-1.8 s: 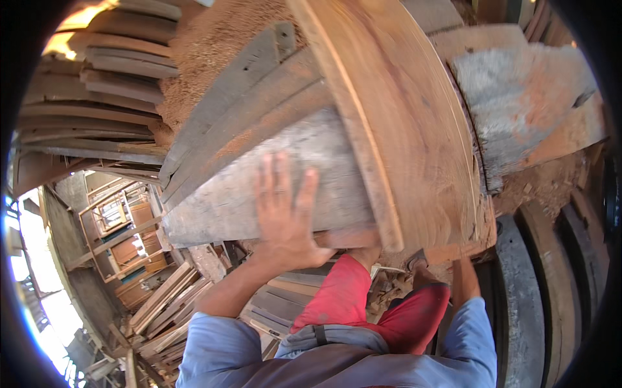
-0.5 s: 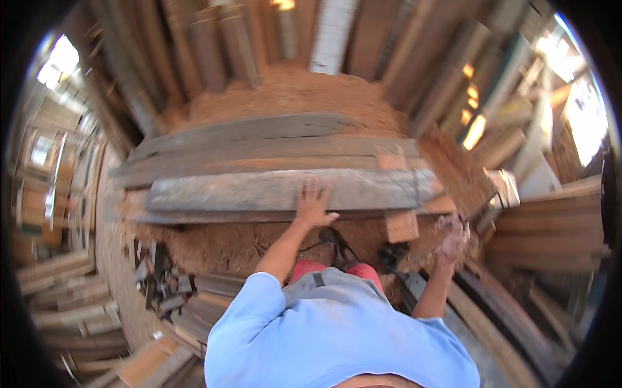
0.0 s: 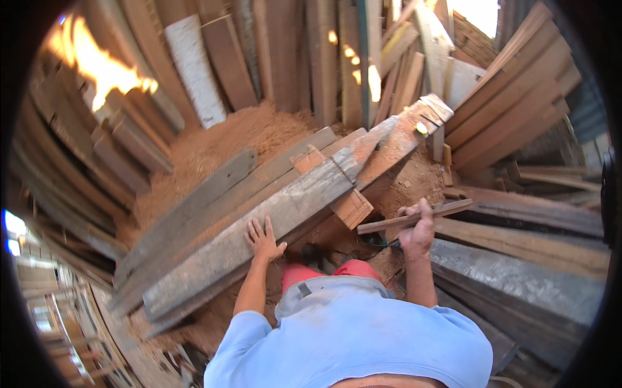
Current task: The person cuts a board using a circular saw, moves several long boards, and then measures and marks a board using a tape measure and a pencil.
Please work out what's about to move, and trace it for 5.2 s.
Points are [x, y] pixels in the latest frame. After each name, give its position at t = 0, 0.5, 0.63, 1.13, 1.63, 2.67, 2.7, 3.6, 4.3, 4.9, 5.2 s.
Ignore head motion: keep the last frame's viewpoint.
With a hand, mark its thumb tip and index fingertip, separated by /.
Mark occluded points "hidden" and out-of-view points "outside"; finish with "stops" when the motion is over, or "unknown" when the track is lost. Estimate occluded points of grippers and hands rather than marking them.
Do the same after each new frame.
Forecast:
long grey weathered plank: [267, 223] [274, 219] [276, 219] [279, 221] [279, 223] [272, 233] [271, 233] [247, 233] [243, 234] [251, 229] [253, 227]
wooden T-shaped saw guide: [418, 215] [329, 244] [311, 246] [296, 244] [297, 246] [293, 238] [292, 238] [289, 232] [296, 232] [304, 236] [301, 235]
left hand: [284, 246]/[264, 218] [258, 240]/[247, 214] [238, 235]/[230, 219] [231, 240]/[226, 241] [230, 240]/[222, 237] [234, 234]/[231, 235] [234, 235]/[230, 235] [194, 278]/[189, 248] [194, 275]/[189, 249] [195, 264]/[194, 244] [198, 249]/[197, 242]
right hand: [424, 201]/[421, 210] [334, 232]/[332, 234] [318, 233]/[316, 234] [303, 229]/[298, 231] [305, 233]/[300, 234] [291, 227]/[294, 229] [291, 227]/[292, 229] [290, 221]/[292, 221] [306, 222]/[298, 220] [304, 221]/[303, 227] [301, 221]/[299, 222]

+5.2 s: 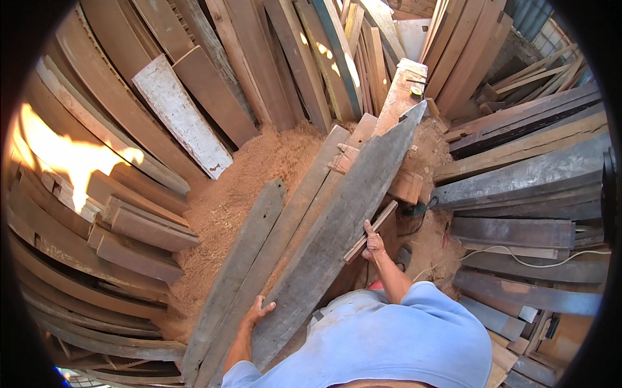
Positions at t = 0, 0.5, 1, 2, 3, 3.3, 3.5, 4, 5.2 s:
long grey weathered plank: [323, 252] [319, 263] [329, 275] [338, 245] [348, 225] stops
wooden T-shaped saw guide: [373, 233] [373, 231] [379, 230] [372, 234] [480, 137] [431, 134] [391, 165] [355, 172] [355, 168]
left hand: [275, 305]/[265, 299] [279, 303]/[275, 303] [296, 307]/[295, 311] [315, 269]/[306, 268] [360, 236]/[345, 211] [361, 238]/[346, 213] [364, 237]/[346, 214] [376, 237]/[375, 207] [376, 233]/[380, 206]
right hand: [366, 221]/[359, 224] [370, 216]/[358, 218] [377, 216]/[365, 220] [364, 224]/[361, 231] [470, 172]/[464, 174] [456, 161]/[447, 170] [419, 185]/[411, 195] [383, 198]/[382, 206] [384, 200]/[382, 206]

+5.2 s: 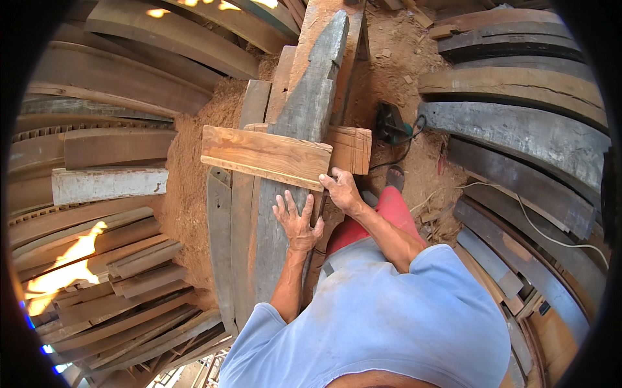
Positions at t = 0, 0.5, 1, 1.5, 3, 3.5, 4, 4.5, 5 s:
wooden T-shaped saw guide: [267, 156] [268, 157] [260, 153] [251, 153] [262, 155] stops
teal circular saw: [392, 124] [392, 124] [392, 124] [392, 124] [392, 124] [391, 127] [408, 136] [420, 151] [369, 155]
left hand: [318, 219]/[312, 194] [320, 219]/[313, 195] [327, 222]/[322, 199] [334, 222]/[331, 202] [314, 226]/[305, 204] [318, 237]/[310, 217] [318, 226]/[310, 203] [320, 218]/[313, 194] [326, 212]/[317, 188]
right hand: [321, 177]/[323, 181] [322, 176]/[322, 181] [330, 180]/[331, 183] [340, 182]/[343, 188] [408, 182]/[409, 177] [390, 152]/[389, 149] [408, 144]/[408, 136] [425, 167]/[423, 155] [386, 180]/[384, 169]

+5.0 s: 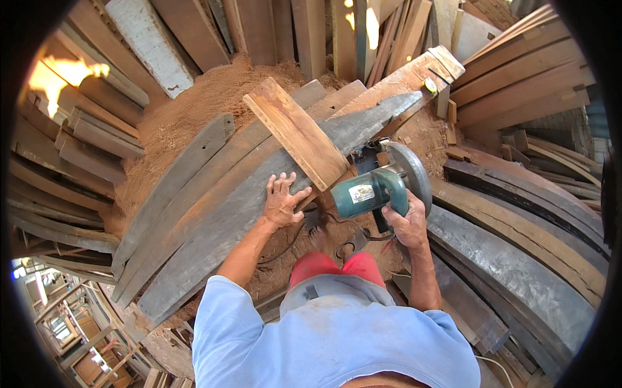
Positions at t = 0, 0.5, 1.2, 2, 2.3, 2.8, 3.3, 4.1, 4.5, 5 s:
teal circular saw: [382, 186] [366, 180] [362, 161] [366, 168] [369, 175] [370, 180] [355, 192] [345, 187] [343, 183] [339, 180]
left hand: [300, 214]/[309, 190] [304, 213]/[308, 187] [350, 307]/[350, 302] [302, 224]/[281, 195] [300, 212]/[290, 179] [301, 213]/[293, 181] stops
right hand: [385, 208]/[388, 201] [368, 198]/[370, 189] [370, 180]/[371, 177] [372, 186]/[373, 182] [376, 195]/[376, 187] [375, 197]/[377, 190] [362, 212]/[364, 206] [351, 209]/[353, 205] [348, 206]/[351, 201] [345, 202]/[348, 197]

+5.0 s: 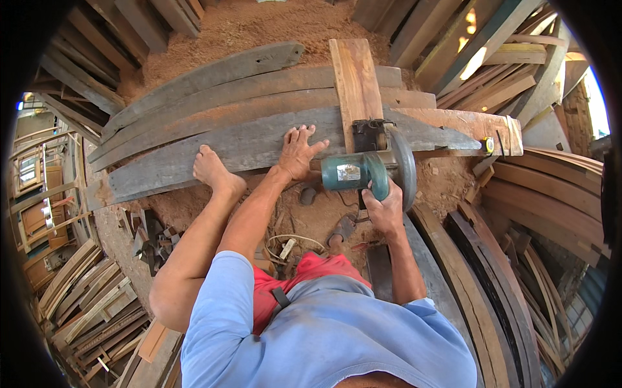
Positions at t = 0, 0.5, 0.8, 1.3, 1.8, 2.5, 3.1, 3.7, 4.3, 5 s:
teal circular saw: [371, 168] [371, 160] [371, 155] [370, 149] [368, 142] [367, 133] [365, 126] [366, 122] [365, 107] [369, 112]
left hand: [318, 175]/[327, 143] [315, 175]/[327, 144] [315, 177]/[327, 143] [317, 177]/[322, 140] [319, 175]/[317, 137] [320, 177]/[312, 129] [319, 176]/[312, 132] stops
right hand: [366, 191]/[371, 189] [366, 183]/[371, 180] [366, 179]/[370, 177] [364, 172]/[369, 168] [364, 166]/[369, 163] [363, 154]/[368, 152] [362, 146]/[366, 144] [362, 142]/[365, 139] [358, 123]/[359, 118] [365, 128]/[366, 118]

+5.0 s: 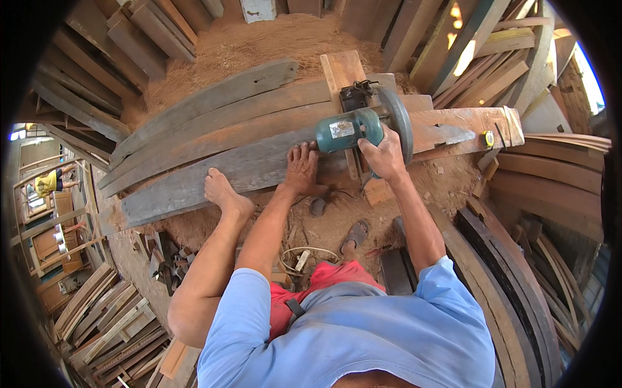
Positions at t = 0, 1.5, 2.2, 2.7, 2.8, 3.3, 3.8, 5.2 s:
teal circular saw: [365, 124] [415, 198] hidden hidden hidden hidden hidden hidden
pointed grey wood offcut: [434, 134] [434, 134] [434, 134] [434, 134] [422, 133] [423, 141] [297, 195] hidden
left hand: [323, 187]/[314, 151] [310, 185]/[321, 142] [313, 181]/[324, 143] [320, 190]/[325, 146] [325, 189]/[326, 145] [333, 184]/[329, 145] [305, 187]/[301, 155] [248, 237]/[249, 237]
right hand: [363, 140]/[363, 130] [406, 201]/[407, 198] [387, 208]/[389, 207] [428, 168]/[421, 165] [421, 148]/[413, 146] [443, 148]/[431, 136] [352, 200]/[358, 171] [257, 201]/[262, 188]

